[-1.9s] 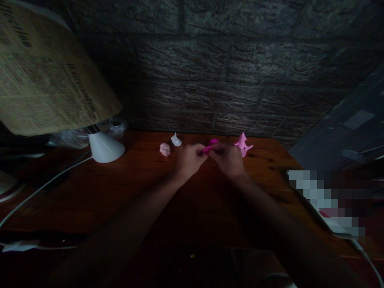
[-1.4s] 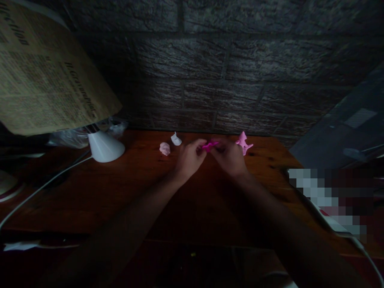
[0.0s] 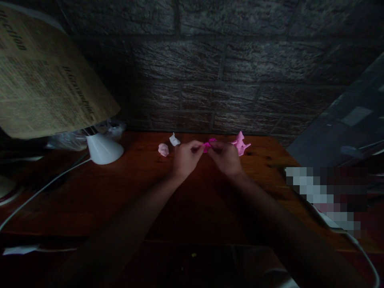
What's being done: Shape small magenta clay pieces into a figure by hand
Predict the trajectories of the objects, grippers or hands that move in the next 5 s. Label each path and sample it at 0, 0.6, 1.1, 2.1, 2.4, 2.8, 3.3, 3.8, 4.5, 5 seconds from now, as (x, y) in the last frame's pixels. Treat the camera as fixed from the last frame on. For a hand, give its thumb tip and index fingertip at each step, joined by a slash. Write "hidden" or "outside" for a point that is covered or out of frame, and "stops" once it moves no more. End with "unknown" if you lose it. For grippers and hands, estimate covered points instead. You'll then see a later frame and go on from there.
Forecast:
small magenta clay piece: (206, 147) (206, 148) (206, 145) (208, 143) (205, 139) (211, 142) (211, 143) (210, 145) (207, 144) (206, 145)
left hand: (203, 146)/(206, 147) (203, 149)/(207, 148) (203, 148)/(207, 139) (204, 147)/(207, 139) (198, 143)/(202, 134) (209, 150)/(216, 136) (211, 150)/(209, 137) (210, 150)/(209, 138) (207, 148)/(208, 139) (209, 150)/(210, 139)
right hand: (207, 148)/(202, 147) (208, 149)/(201, 148) (208, 148)/(200, 140) (211, 144)/(206, 134) (206, 145)/(209, 136) (214, 138)/(216, 134) (213, 137)/(213, 138) (212, 141)/(212, 136) (206, 145)/(206, 143) (208, 141)/(206, 145)

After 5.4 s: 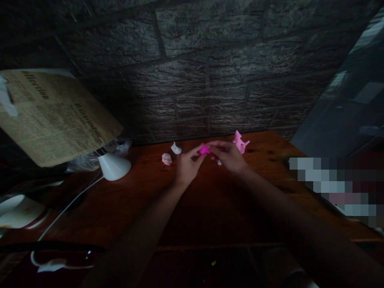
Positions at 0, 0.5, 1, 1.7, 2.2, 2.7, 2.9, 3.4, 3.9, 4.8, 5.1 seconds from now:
left hand: (206, 155)/(205, 143) (199, 151)/(201, 143) (200, 151)/(203, 146) (202, 151)/(202, 148) (205, 154)/(207, 150) (204, 157)/(208, 157) (203, 157)/(205, 154) (202, 154)/(205, 151) (201, 153)/(202, 150) stops
right hand: (204, 145)/(203, 148) (207, 148)/(203, 148) (205, 151)/(201, 152) (202, 154)/(198, 152) (205, 151)/(206, 146) (207, 152)/(203, 147) (207, 156)/(201, 150) (207, 152)/(204, 143) (202, 156)/(198, 152) (204, 150)/(200, 150) (204, 151)/(201, 150)

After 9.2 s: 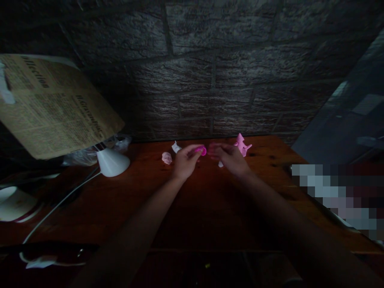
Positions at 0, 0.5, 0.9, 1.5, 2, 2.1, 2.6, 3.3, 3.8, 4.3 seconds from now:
left hand: (203, 150)/(204, 146) (204, 154)/(210, 148) (202, 152)/(209, 149) (202, 152)/(207, 147) (201, 151)/(205, 149) (202, 150)/(206, 152) (201, 148)/(204, 151) (203, 149)/(206, 155) (202, 147)/(200, 146) (204, 152)/(207, 149)
right hand: (210, 146)/(207, 147) (205, 150)/(204, 151) (205, 147)/(204, 151) (207, 148)/(204, 149) (206, 148)/(204, 148) (205, 148)/(203, 149) (201, 154)/(199, 151) (204, 153)/(199, 150) (210, 148)/(206, 149) (210, 147)/(207, 146)

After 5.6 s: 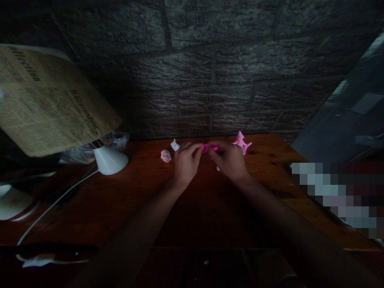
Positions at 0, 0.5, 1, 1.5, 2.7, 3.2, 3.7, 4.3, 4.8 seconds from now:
right hand: (208, 147)/(203, 147) (206, 150)/(200, 148) (208, 144)/(204, 142) (206, 143)/(206, 148) (205, 148)/(202, 149) (210, 147)/(204, 147) (208, 152)/(203, 154) (204, 155)/(201, 151) (202, 156)/(200, 147)

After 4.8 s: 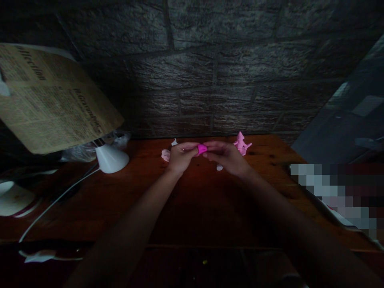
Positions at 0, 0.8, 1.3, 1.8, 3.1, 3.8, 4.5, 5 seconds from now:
small magenta clay piece: (202, 148) (207, 142) (205, 145) (204, 146) (207, 148) (210, 143) (210, 146) (207, 146)
left hand: (202, 149)/(201, 144) (208, 148)/(208, 145) (211, 149)/(210, 147) (209, 149)/(210, 148) (207, 147)/(206, 143) (207, 145)/(208, 145) (209, 147)/(209, 147) (204, 146)/(204, 146)
right hand: (204, 156)/(202, 146) (207, 147)/(205, 143) (207, 144)/(205, 148) (207, 145)/(204, 148) (209, 142)/(210, 144) (212, 141)/(210, 141) (210, 142)/(208, 145) (210, 141)/(207, 141)

